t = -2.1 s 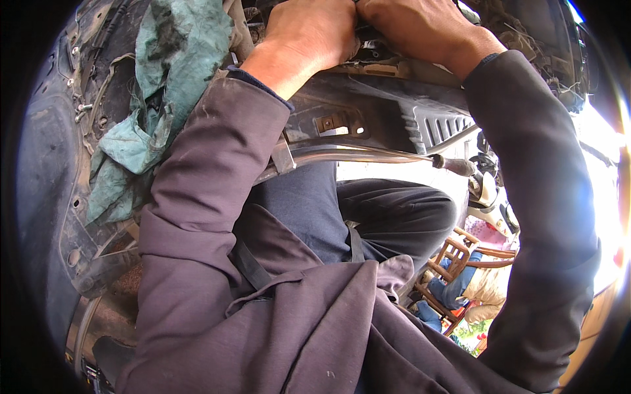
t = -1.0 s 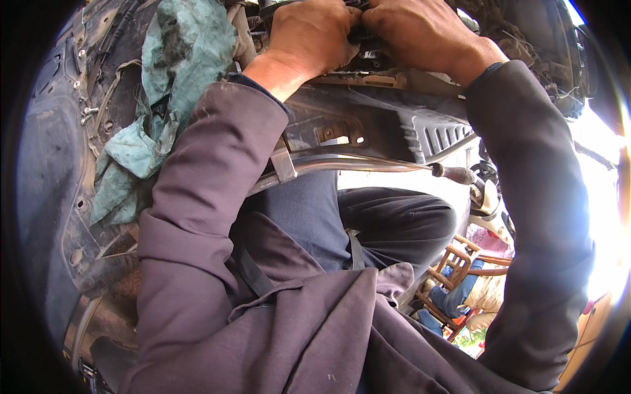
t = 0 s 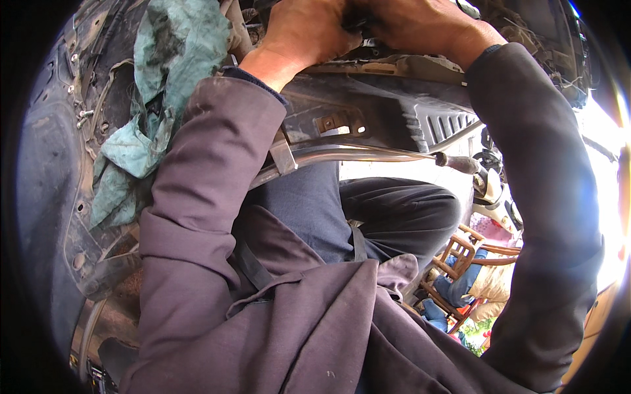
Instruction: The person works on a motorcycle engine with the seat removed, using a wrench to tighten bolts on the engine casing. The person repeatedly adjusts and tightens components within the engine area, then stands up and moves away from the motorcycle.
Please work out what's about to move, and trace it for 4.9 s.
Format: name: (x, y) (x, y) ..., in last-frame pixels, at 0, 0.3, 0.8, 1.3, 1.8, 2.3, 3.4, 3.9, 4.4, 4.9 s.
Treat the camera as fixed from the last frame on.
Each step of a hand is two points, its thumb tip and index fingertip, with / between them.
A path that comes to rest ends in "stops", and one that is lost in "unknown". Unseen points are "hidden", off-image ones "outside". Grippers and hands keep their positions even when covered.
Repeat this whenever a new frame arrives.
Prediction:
left hand: (352, 27)/(340, 28) (356, 28)/(339, 30) (348, 30)/(331, 31) (351, 36)/(333, 33) (345, 35)/(328, 32) (358, 38)/(338, 30) (306, 27)/(313, 19) (346, 41)/(349, 37) (354, 47)/(360, 42) (351, 47)/(355, 42)
right hand: (368, 20)/(357, 15) (367, 20)/(357, 12) (375, 27)/(372, 18) (379, 30)/(378, 25) (376, 29)/(375, 20) (379, 29)/(373, 21) (377, 22)/(356, 11) (377, 12)/(384, 16) (372, 25)/(377, 20) (381, 30)/(366, 25)

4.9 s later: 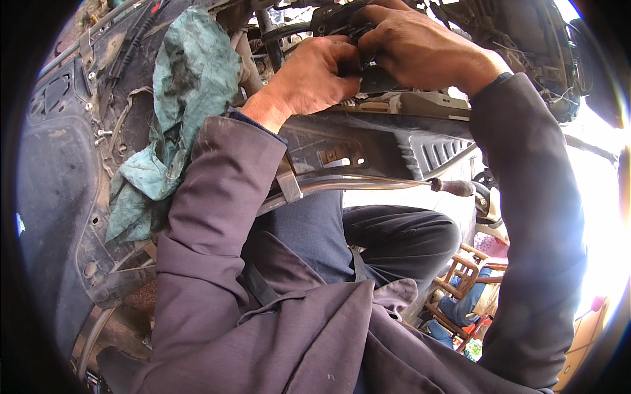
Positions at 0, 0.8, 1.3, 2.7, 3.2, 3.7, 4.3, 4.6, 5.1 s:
left hand: (351, 83)/(354, 78) (348, 71)/(348, 57) (335, 63)/(343, 42) (334, 64)/(335, 47) (339, 62)/(340, 48) (355, 59)/(355, 34) (351, 60)/(351, 23) (350, 64)/(351, 23) (349, 67)/(348, 27)
right hand: (376, 68)/(362, 64) (378, 54)/(367, 47) (383, 55)/(385, 49) (381, 60)/(384, 58) (379, 60)/(384, 61) (382, 63)/(379, 61) (382, 59)/(356, 51) stops

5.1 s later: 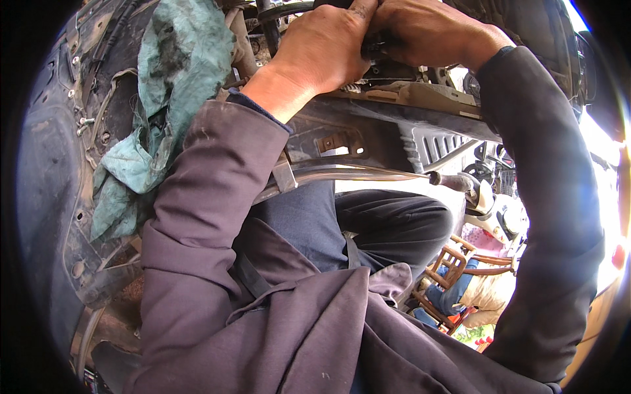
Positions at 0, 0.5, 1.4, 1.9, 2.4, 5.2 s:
long screwdriver with dark handle: (412, 174) (412, 174) (412, 174) (415, 178) (557, 213) outside
left hand: (352, 51)/(355, 9) (361, 49)/(364, 20) (356, 46)/(361, 27) (347, 48)/(355, 32) stops
right hand: (388, 43)/(357, 35) (391, 47)/(370, 43) (394, 48)/(370, 41) (434, 184)/(417, 190) (586, 201)/(584, 187) unknown

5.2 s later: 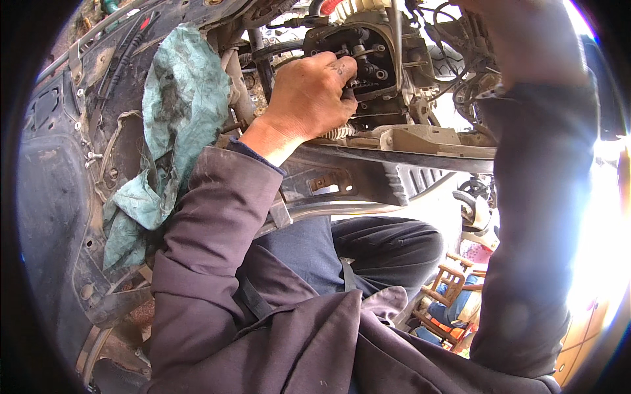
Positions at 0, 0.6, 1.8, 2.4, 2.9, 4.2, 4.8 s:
long screwdriver with dark handle: (396, 20) (372, 28) (361, 28) (390, 38) (408, 45) (495, 177) (480, 167)
left hand: (345, 92)/(345, 77) (343, 93)/(343, 80) (353, 94)/(360, 76) (350, 93)/(357, 73) (344, 90)/(346, 74) (331, 80)/(333, 68) (326, 83)/(327, 68)
right hand: outside outside outside outside (580, 55)/(568, 35) (537, 185)/(523, 152) (526, 192)/(509, 169)

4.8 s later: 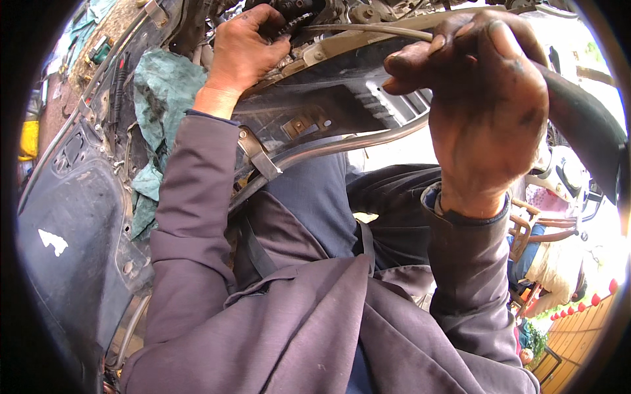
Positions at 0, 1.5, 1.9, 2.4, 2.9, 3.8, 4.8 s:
long screwdriver with dark handle: (429, 37) (432, 35) (438, 35) (440, 32) (486, 47) (509, 53) (467, 46)
left hand: (282, 36)/(277, 24) (272, 42)/(265, 29) (266, 40)/(260, 29) (268, 49)/(259, 37) (281, 39)/(269, 33) (280, 42)/(268, 37) (284, 36)/(271, 30)
right hand: (524, 55)/(473, 23) (531, 53)/(480, 29) (534, 54)/(479, 30) (515, 59)/(462, 38) (578, 82)/(531, 56) (609, 137)/(592, 120) (593, 135)/(565, 63)

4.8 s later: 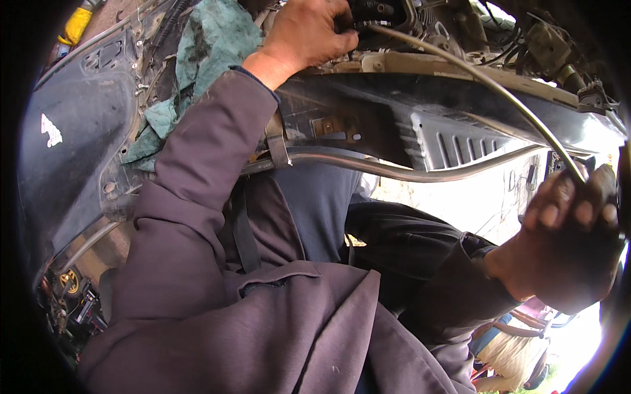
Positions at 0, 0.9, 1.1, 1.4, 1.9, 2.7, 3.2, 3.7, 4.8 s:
long screwdriver with dark handle: (532, 120) (493, 94) (491, 95) (490, 95) (486, 95) (536, 166) (393, 203) hidden hidden
left hand: (353, 33)/(343, 23) (355, 38)/(349, 28) (346, 39)/(343, 27) (345, 39)/(343, 28) (346, 38)/(345, 27) (352, 40)/(349, 28) (350, 36)/(347, 27) (352, 35)/(348, 25) (360, 47)/(361, 36)
right hand: (609, 260)/(616, 180) (572, 158)/(532, 109) (564, 164)/(525, 112) (561, 163)/(524, 109) (559, 162)/(522, 109) (587, 256)/(578, 229) (403, 196)/(400, 198) (377, 189)/(376, 185) (374, 32)/(380, 23)

